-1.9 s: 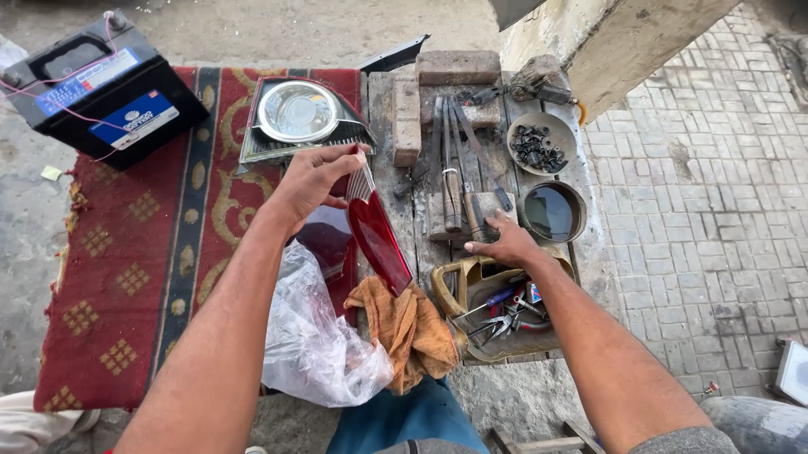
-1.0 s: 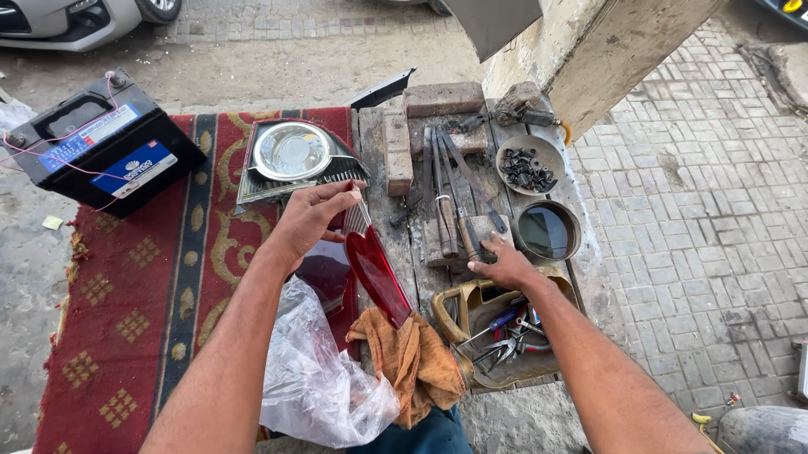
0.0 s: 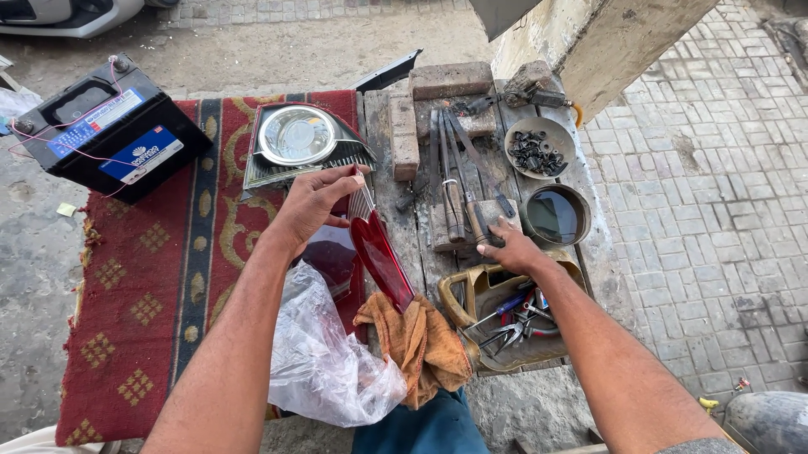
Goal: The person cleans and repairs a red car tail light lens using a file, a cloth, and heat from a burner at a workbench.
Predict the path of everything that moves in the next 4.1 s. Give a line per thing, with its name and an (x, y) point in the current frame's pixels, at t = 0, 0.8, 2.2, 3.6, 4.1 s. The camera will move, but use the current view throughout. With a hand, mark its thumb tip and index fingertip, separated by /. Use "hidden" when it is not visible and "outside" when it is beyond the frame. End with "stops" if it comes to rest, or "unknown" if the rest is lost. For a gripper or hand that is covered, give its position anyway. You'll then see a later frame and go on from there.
flat metal file with dark handle: (480, 161) (480, 161) (480, 161) (488, 147) (483, 148)
right hand: (479, 250)/(489, 230) (478, 251)/(489, 230) (478, 250)/(488, 229) (499, 189)/(504, 173) (497, 188)/(502, 173)

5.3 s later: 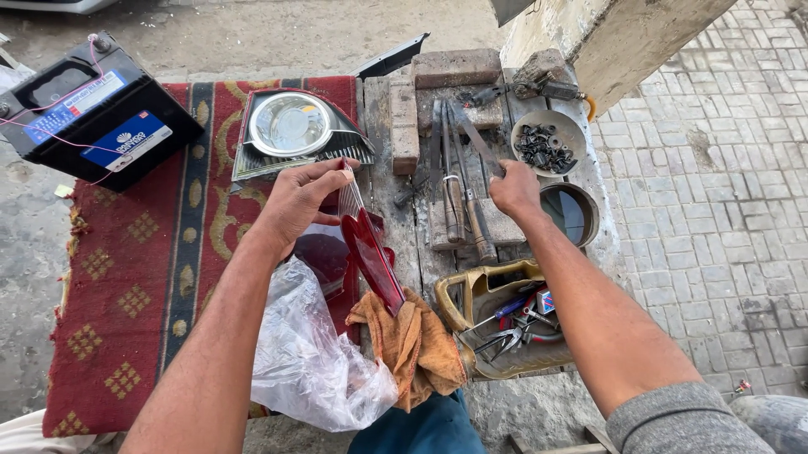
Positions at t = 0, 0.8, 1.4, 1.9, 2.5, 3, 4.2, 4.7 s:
flat metal file with dark handle: (478, 141) (408, 229) (387, 244) stops
right hand: (486, 181)/(491, 167) (445, 293)/(432, 240) (439, 313)/(414, 262) (436, 310)/(413, 258) (439, 315)/(415, 266) (437, 318)/(413, 266) (435, 327)/(417, 268) (439, 332)/(416, 272)

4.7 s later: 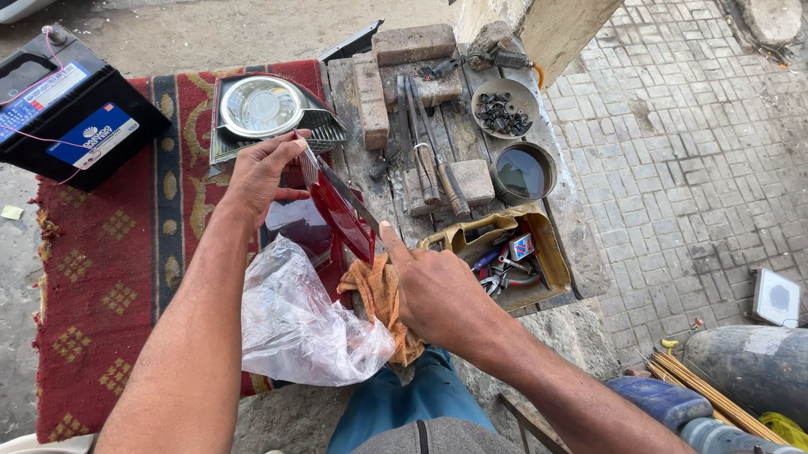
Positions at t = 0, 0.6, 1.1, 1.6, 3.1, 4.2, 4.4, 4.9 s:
red tail light lens: (341, 208) (339, 207) (337, 205) (339, 207) (337, 205) (318, 191) (319, 182) (323, 182)
flat metal file with dark handle: (353, 201) (352, 200) (350, 201) (356, 205) (359, 209) (427, 107) stops
left hand: (304, 143)/(307, 130) (302, 143)/(306, 130) (303, 143)/(307, 129) (304, 143)/(308, 127) (306, 141)/(308, 126) (278, 122)/(281, 110) (282, 115)/(284, 104) (289, 111)/(289, 103)
right hand: (412, 278)/(386, 229) (411, 275)/(384, 225) (412, 278)/(382, 228) (416, 275)/(383, 226) (424, 277)/(391, 231) (435, 142)/(441, 123) (436, 147)/(441, 125) (437, 158)/(448, 142)

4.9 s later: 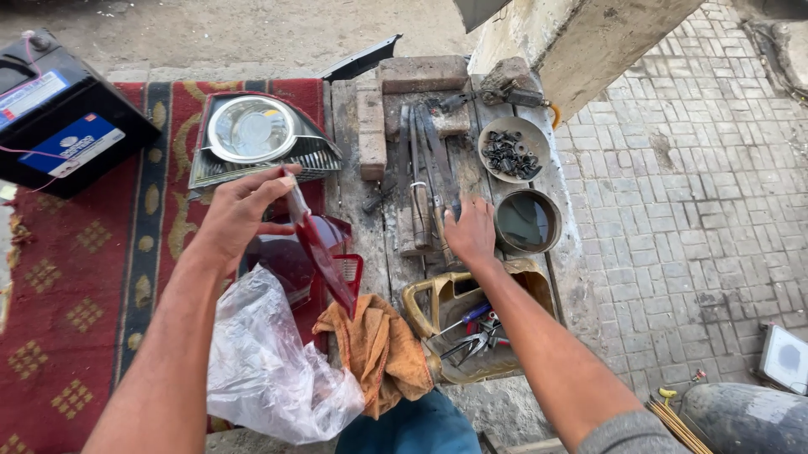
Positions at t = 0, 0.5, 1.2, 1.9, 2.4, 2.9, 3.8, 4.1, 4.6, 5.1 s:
left hand: (293, 180)/(296, 166) (310, 173)/(312, 159) (306, 177)/(310, 162) stops
right hand: (448, 212)/(462, 195) (439, 249)/(445, 215) (444, 248)/(446, 213) stops

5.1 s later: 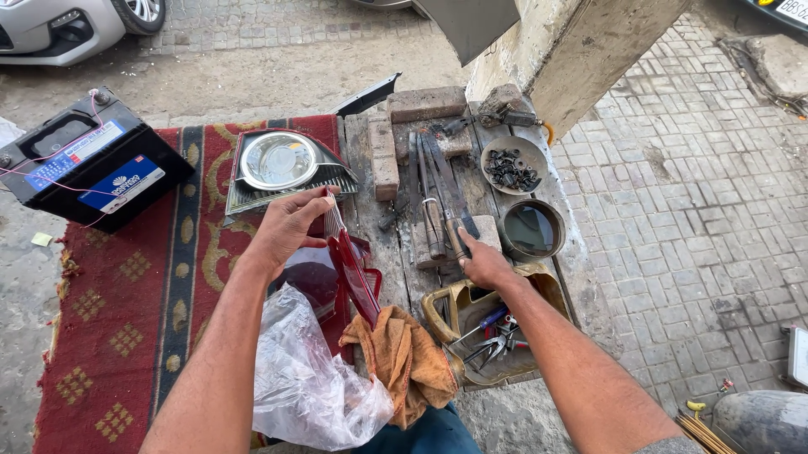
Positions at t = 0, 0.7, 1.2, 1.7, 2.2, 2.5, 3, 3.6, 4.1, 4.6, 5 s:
red tail light lens: (352, 266) (352, 264) (353, 264) (351, 264) (350, 266) (351, 264) (348, 264) (329, 264) (330, 266) (331, 272) (329, 273)
flat metal file with dark handle: (451, 184) (451, 184) (451, 184) (451, 184) (451, 184) (451, 184) (449, 179) (456, 168) (370, 240) (331, 299) (333, 313)
left hand: (332, 198)/(337, 185) (333, 198)/(338, 184) (333, 198)/(337, 183) (333, 198)/(337, 183) (332, 198)/(336, 182) (333, 197)/(336, 182) (322, 198)/(326, 185) (295, 206)/(299, 194) (288, 213)/(295, 200) (286, 219)/(292, 204) (285, 223)/(292, 206)
right hand: (461, 262)/(458, 231) (462, 261)/(458, 230) (461, 261)/(458, 230) (462, 259)/(458, 230) (460, 259)/(456, 229) (460, 260)/(456, 230) (462, 221)/(475, 204) (467, 206)/(475, 194) (408, 284)/(403, 285) (410, 345)/(388, 302) (417, 354)/(393, 314)

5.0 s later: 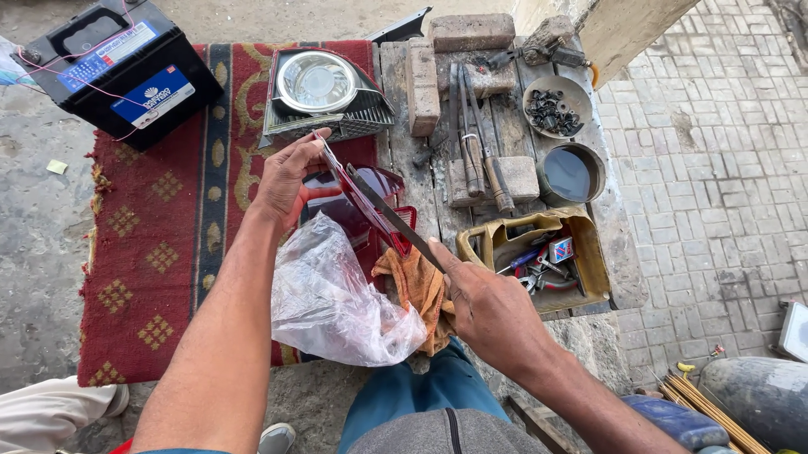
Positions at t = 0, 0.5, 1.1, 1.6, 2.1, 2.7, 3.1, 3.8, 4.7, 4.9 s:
left hand: (321, 143)/(326, 128) (321, 146)/(326, 130) (328, 139)/(332, 125) (327, 137)/(332, 125) (326, 136)/(340, 137) (329, 136)/(339, 145) stops
right hand: (459, 280)/(434, 240) (459, 283)/(437, 242) (456, 283)/(432, 239) (454, 294)/(429, 244) (456, 297)/(433, 247) (460, 302)/(435, 250) (459, 305)/(435, 248) (470, 310)/(439, 249) stops

